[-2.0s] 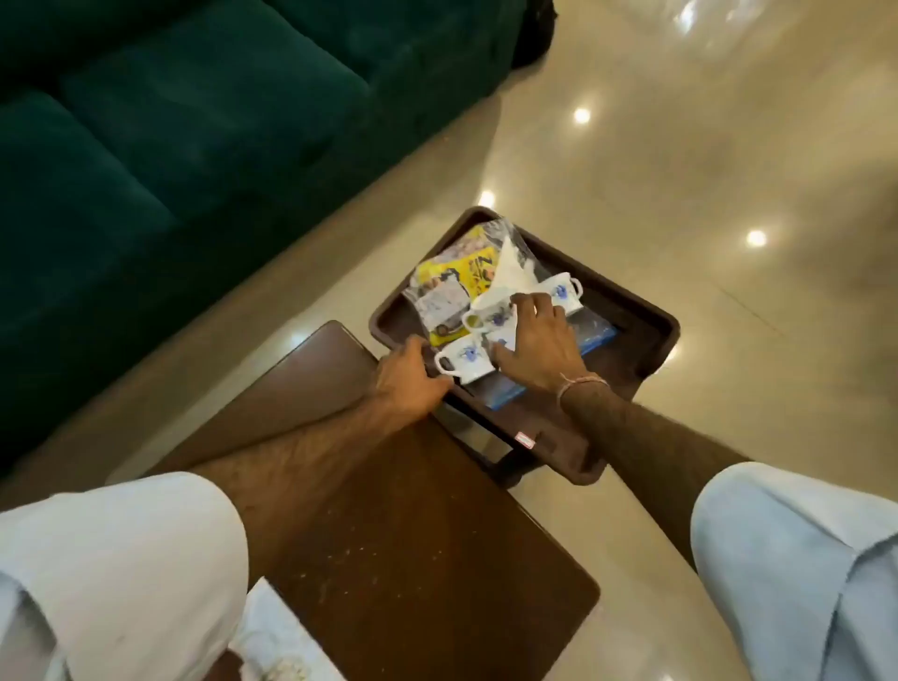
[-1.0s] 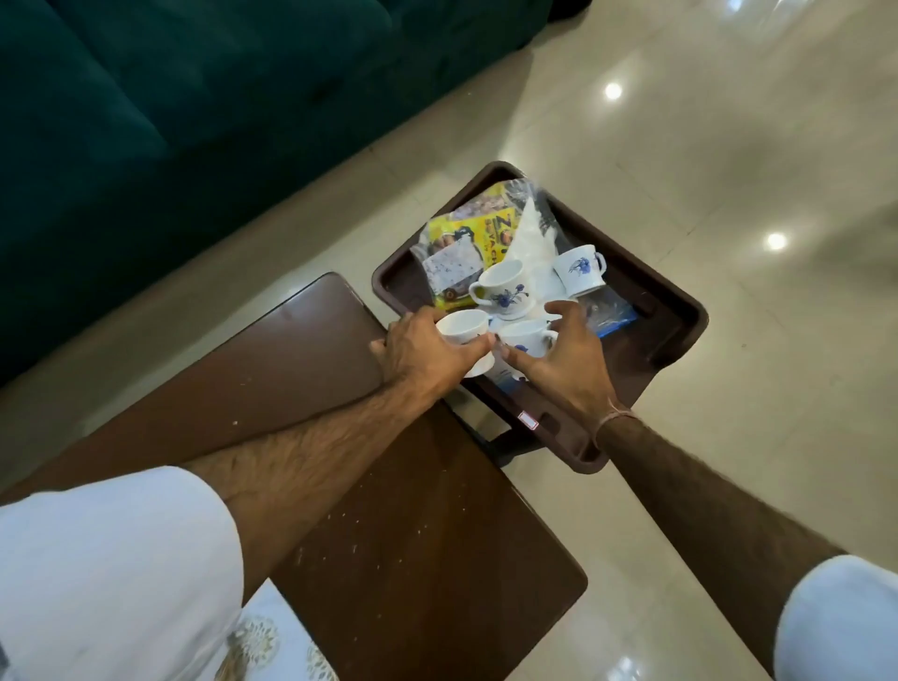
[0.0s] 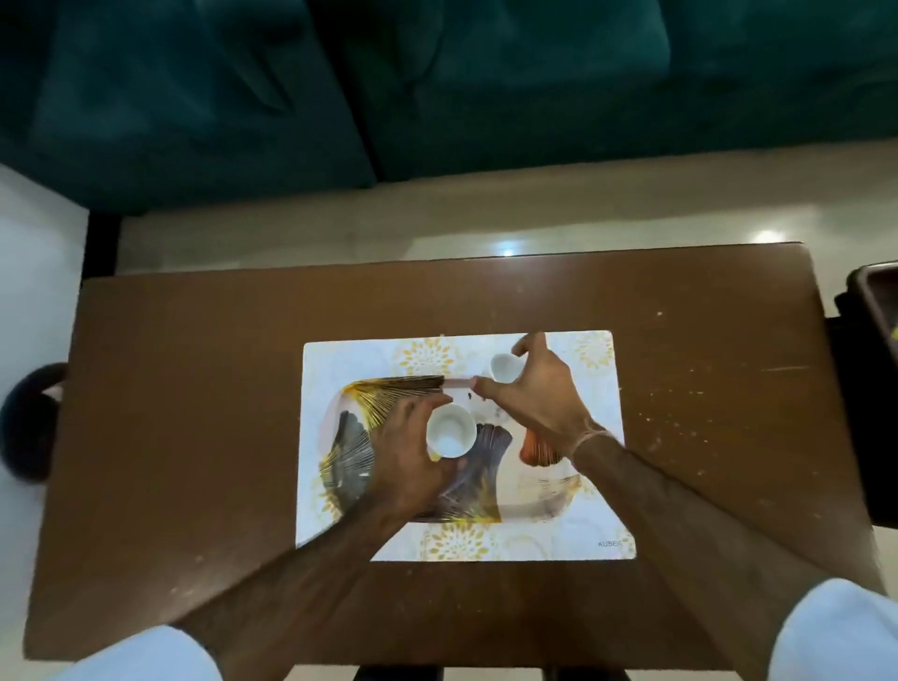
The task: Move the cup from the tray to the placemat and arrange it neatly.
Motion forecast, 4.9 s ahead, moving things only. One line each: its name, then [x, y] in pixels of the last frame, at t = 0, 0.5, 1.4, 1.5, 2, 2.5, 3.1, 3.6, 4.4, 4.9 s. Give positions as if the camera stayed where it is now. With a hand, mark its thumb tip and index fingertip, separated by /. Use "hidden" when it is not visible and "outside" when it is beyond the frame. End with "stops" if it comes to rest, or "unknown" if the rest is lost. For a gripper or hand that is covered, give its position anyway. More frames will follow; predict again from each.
white cup with blue flower: [450, 430] [436, 479] stops
white cup with blue flower: [507, 369] [443, 394] [428, 419] stops
white cup with blue flower: outside outside outside outside outside outside outside outside [577, 454] [529, 468]
white cup with blue flower: outside outside outside outside outside outside outside outside [626, 362] [472, 417]
left hand: [471, 457]/[448, 402] [444, 506]/[423, 453] [476, 402]/[457, 374] [521, 381]/[503, 351] [829, 359]/[814, 336] outside outside outside [618, 445]/[544, 432] unknown
right hand: [468, 380]/[515, 358] [404, 385]/[470, 374] [502, 343]/[528, 348] [551, 338]/[569, 333] [864, 321]/[891, 312] outside outside outside [581, 376]/[616, 341] [470, 442]/[473, 386]

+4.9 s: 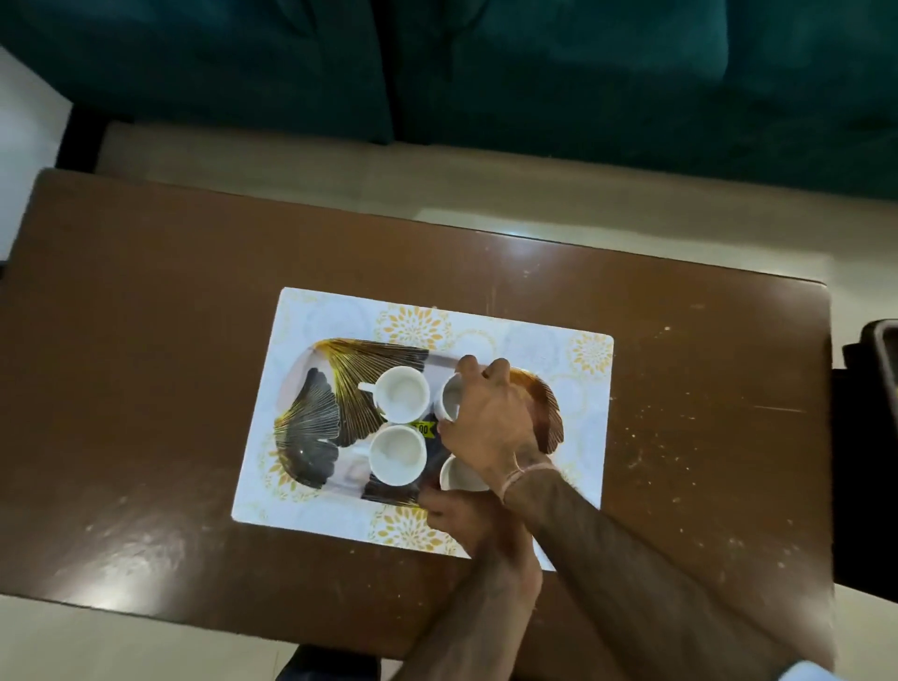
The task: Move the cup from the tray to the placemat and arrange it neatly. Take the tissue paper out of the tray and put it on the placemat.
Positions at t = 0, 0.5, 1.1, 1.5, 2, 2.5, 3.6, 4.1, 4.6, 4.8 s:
white cup with blue flower: [502, 464] [448, 471] [448, 467] stops
right hand: [446, 426]/[460, 367] [440, 446]/[470, 371] [455, 469]/[466, 474] [458, 471]/[475, 472] [537, 430]/[565, 423] [790, 419]/[826, 404] outside unknown

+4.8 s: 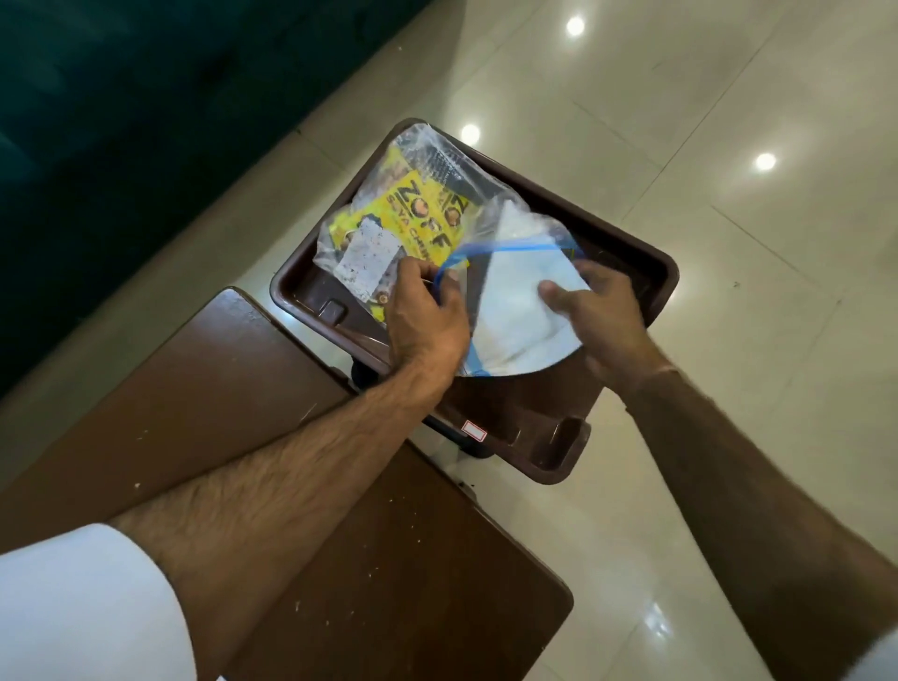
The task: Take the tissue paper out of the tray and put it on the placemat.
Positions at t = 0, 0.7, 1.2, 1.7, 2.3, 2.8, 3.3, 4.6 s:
folded white tissue paper: [519, 302] [537, 349] [605, 367] [530, 427] [338, 577] outside outside outside
clear zip bag with blue seal: [435, 239] [438, 250] [432, 275] stops
left hand: [448, 267]/[438, 276] [393, 233]/[388, 239] [582, 383]/[572, 359] [495, 441]/[492, 449] [217, 626]/[241, 638] outside outside outside
right hand: [538, 288]/[541, 275] [563, 330]/[566, 316] [631, 372]/[629, 353] [586, 412]/[561, 395] [156, 621]/[210, 442] outside outside outside

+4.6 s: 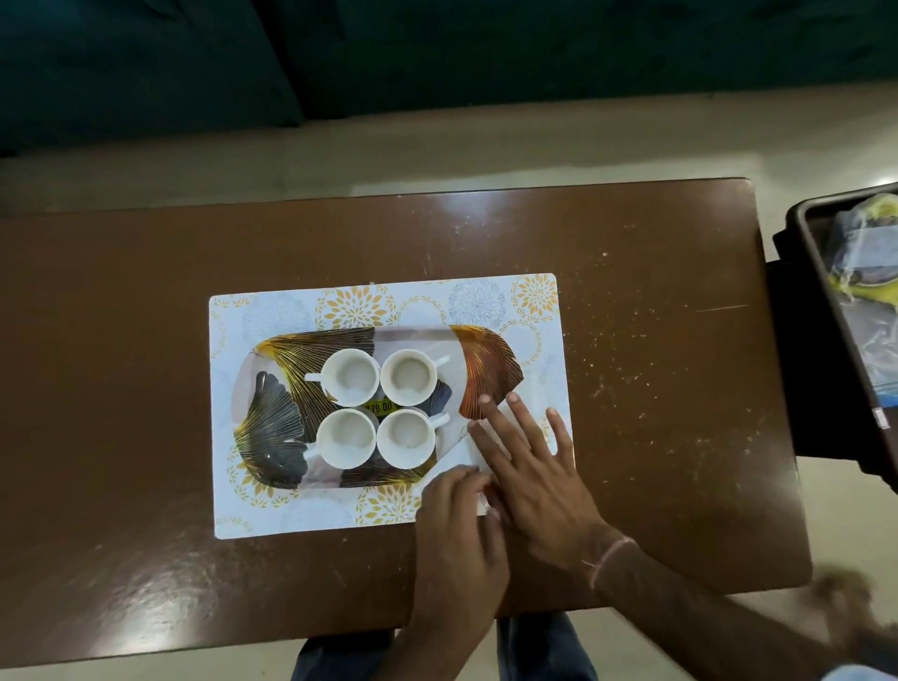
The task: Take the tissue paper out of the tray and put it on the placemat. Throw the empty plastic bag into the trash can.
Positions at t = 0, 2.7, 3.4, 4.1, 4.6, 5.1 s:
folded white tissue paper: [484, 452] hidden hidden hidden hidden [638, 388]
clear zip bag with blue seal: [867, 295] outside [839, 317] [796, 238] [784, 237] [742, 230]
yellow Zoff snack bag: [866, 256] hidden outside outside outside outside
left hand: [494, 507]/[493, 478] outside outside/[896, 227] [893, 199]/[835, 210] [840, 236]/[850, 214] [787, 173]/[753, 113]

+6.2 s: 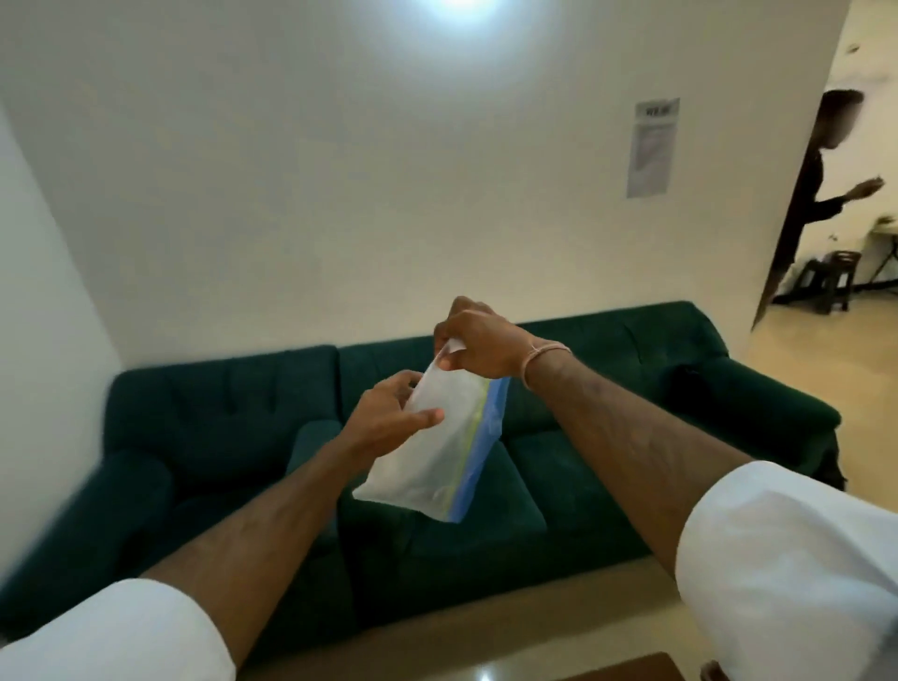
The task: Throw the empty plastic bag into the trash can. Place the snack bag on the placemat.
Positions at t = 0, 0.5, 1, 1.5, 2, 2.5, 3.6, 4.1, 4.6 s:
clear zip bag with blue seal: [438, 442] [281, 355] [60, 429] outside outside outside outside outside outside
left hand: [444, 414]/[433, 390] [217, 335]/[238, 330] outside outside outside outside outside outside outside
right hand: [441, 362]/[435, 360] [246, 348]/[326, 323] [13, 442]/[2, 413] outside outside outside outside outside outside

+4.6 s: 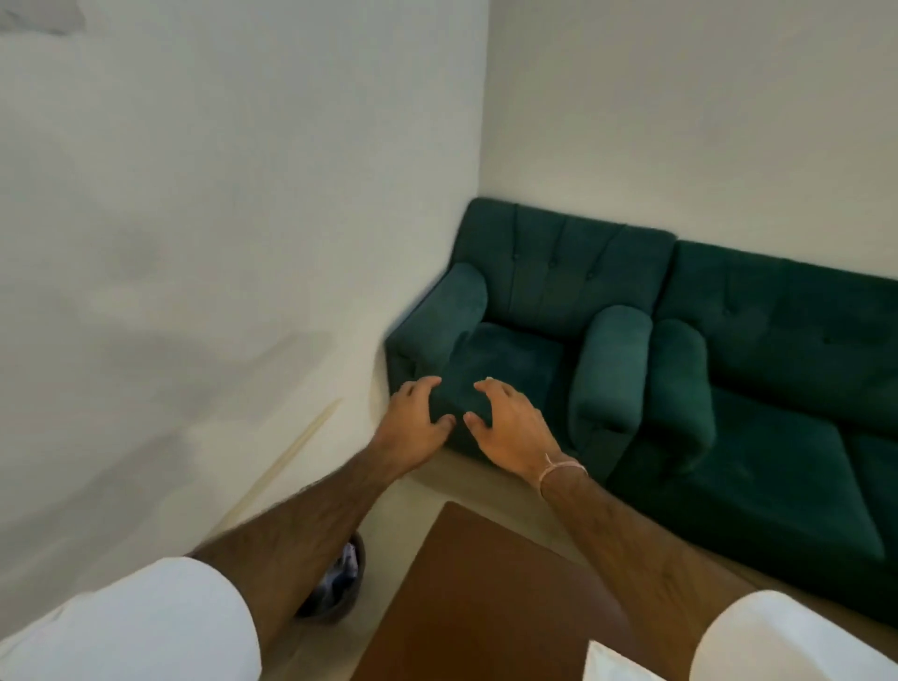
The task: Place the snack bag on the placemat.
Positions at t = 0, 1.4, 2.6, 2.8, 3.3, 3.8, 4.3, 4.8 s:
left hand: [451, 417]/[435, 379] outside outside outside outside outside outside outside
right hand: [468, 413]/[479, 380] outside outside outside outside outside outside outside

